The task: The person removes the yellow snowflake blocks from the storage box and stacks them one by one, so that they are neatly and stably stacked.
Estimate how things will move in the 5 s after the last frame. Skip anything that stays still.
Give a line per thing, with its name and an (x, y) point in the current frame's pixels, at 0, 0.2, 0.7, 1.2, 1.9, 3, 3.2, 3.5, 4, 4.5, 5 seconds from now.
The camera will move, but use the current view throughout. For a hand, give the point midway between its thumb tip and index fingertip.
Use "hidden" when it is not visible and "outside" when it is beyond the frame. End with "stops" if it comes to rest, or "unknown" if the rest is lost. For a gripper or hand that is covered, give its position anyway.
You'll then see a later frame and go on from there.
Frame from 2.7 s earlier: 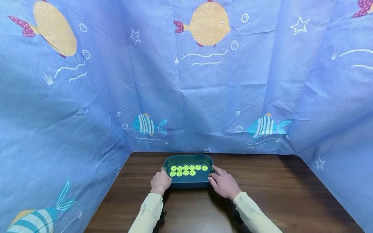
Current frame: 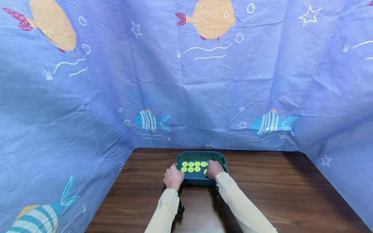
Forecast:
yellow snowflake block: (206, 172) (206, 168) (242, 162) (253, 182) stops
yellow snowflake block: (198, 169) (198, 169) (198, 169) (198, 169) (198, 169) (198, 169) (198, 169) (198, 169) (198, 169) (196, 172) (205, 174)
right hand: (209, 174) (209, 168) (244, 163) (259, 182) (254, 186) (254, 186) (250, 181) (231, 163) (202, 165) (196, 175) (206, 175)

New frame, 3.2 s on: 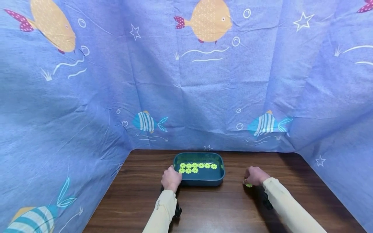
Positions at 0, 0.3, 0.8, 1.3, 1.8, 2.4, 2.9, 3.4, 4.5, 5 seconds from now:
yellow snowflake block: (195, 171) (195, 171) (195, 171) (195, 170) (204, 172) (206, 172) (206, 173) (205, 170) (249, 178) (249, 183)
right hand: (247, 182) (229, 164) (199, 166) (194, 176) (204, 176) (208, 174) (208, 176) (206, 171) (253, 177) (253, 183)

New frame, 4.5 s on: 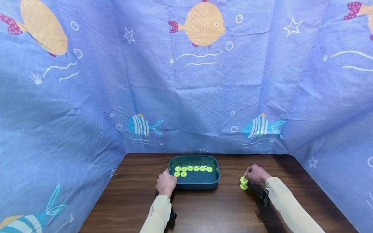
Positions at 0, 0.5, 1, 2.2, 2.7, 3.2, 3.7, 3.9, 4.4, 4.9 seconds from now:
right hand: (248, 179) (248, 185) (249, 185) (248, 188) (244, 179) (222, 161) (204, 172) (203, 177) stops

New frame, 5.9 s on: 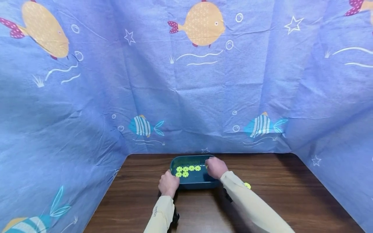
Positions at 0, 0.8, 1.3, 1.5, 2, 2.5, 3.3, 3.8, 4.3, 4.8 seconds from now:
yellow snowflake block: (207, 167) (247, 176) (247, 185) stops
right hand: (208, 169) (250, 177) (250, 187) (250, 186) (249, 189) (247, 187) (247, 186) (228, 168) (205, 172) (205, 179)

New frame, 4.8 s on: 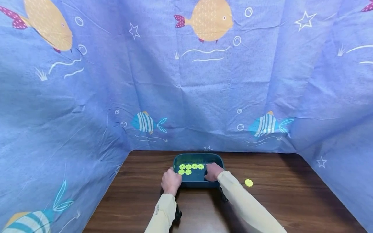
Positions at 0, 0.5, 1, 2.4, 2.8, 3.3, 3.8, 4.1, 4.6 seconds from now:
right hand: (207, 178) (209, 175) (209, 174) (251, 177) (252, 181) (252, 182) (250, 181) (249, 186) (249, 186)

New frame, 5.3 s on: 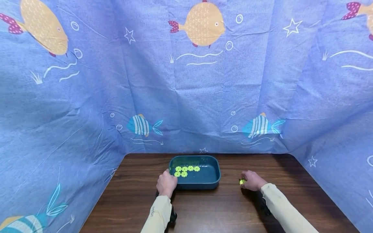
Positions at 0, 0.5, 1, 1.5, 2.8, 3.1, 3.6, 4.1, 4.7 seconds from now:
yellow snowflake block: (197, 169) (197, 169) (197, 169) (197, 170) hidden hidden hidden (213, 162) (241, 169)
right hand: (242, 186) (232, 171) (203, 163) (200, 178) (202, 177) (202, 178) (202, 177) (214, 163) (243, 169)

